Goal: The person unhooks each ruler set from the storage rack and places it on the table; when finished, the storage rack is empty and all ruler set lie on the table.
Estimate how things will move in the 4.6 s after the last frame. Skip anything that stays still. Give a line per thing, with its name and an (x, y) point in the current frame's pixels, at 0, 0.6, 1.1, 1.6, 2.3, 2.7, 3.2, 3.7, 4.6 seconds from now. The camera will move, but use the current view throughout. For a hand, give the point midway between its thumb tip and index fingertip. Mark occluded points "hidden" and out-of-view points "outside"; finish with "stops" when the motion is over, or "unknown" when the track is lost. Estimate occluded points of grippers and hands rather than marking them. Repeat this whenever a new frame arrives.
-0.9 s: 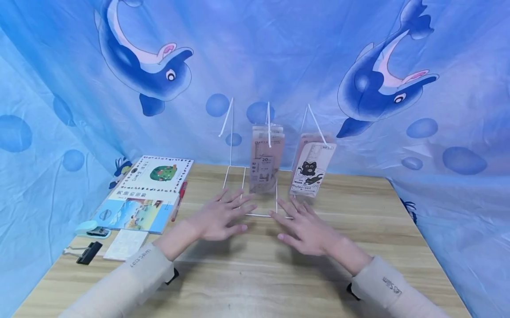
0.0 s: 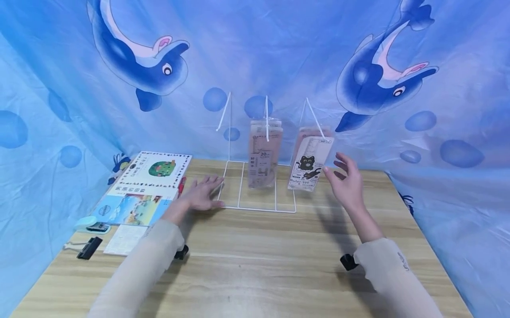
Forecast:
white ruler set with black cats: (311, 163) (310, 164) (309, 164) (309, 168) (314, 181) (363, 171) (374, 188) (373, 196) (368, 198)
right hand: (328, 160) (320, 159) (319, 165) (320, 166) (329, 177) (381, 167) (386, 178) (391, 189) (369, 166)

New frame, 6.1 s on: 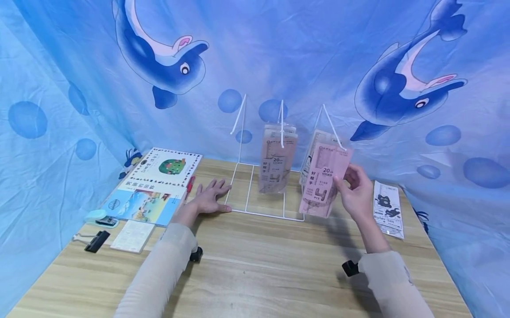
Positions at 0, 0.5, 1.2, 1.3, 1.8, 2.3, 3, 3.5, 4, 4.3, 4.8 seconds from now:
pink ruler set: (325, 181) (334, 195) (368, 202) (367, 202) (361, 206) (354, 218) stops
white ruler set with black cats: (308, 162) (308, 162) (308, 162) (308, 162) (308, 162) (308, 162) (308, 162) (319, 164) (325, 173) (323, 181) (330, 194)
right hand: (336, 172) (345, 183) (379, 184) (376, 185) (370, 191) (373, 190) (336, 160) (330, 157) (337, 162) (337, 168) (345, 178)

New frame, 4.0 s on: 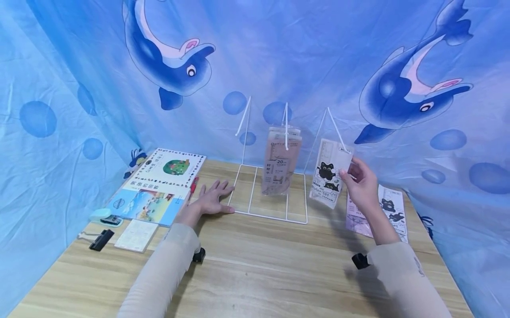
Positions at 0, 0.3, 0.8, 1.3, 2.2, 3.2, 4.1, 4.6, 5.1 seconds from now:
white ruler set with black cats: (330, 174) (328, 182) (337, 196) (367, 187) (329, 203) (324, 206) stops
pale pink ruler set: (280, 166) (280, 166) (280, 166) (280, 166) (280, 166) (280, 166) (280, 168) (280, 168) (279, 183)
right hand: (341, 164) (341, 170) (349, 181) (380, 170) (338, 186) (338, 184) (291, 162) (291, 157) (294, 163)

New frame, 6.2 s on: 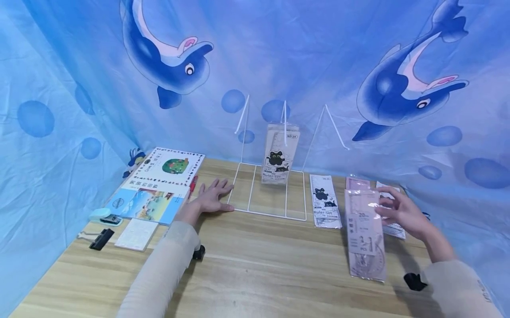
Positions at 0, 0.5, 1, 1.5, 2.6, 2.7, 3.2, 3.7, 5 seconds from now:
pale pink ruler set: (365, 234) (405, 268) (410, 275) (406, 269) stops
white ruler set with black cats: (280, 156) (280, 156) (280, 156) (280, 156) (279, 157) (280, 157) (279, 170) (286, 193) (356, 292)
right hand: (371, 201) (409, 231) (414, 246) (409, 215) (293, 142) (293, 142) (292, 147) (300, 166) (377, 230)

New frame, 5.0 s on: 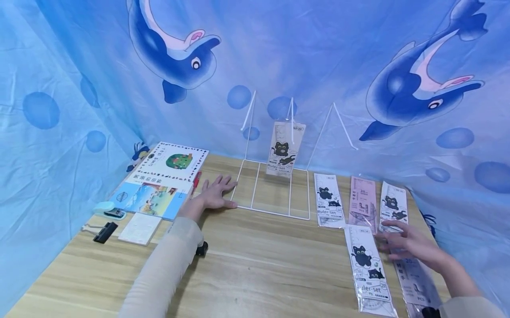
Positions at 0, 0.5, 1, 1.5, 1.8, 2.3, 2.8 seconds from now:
white ruler set with black cats: (284, 150) (284, 150) (284, 150) (285, 153) (286, 158) (283, 171) (290, 193)
right hand: (382, 232) (359, 189) (301, 145) (295, 134) (294, 132) (294, 141) (297, 157)

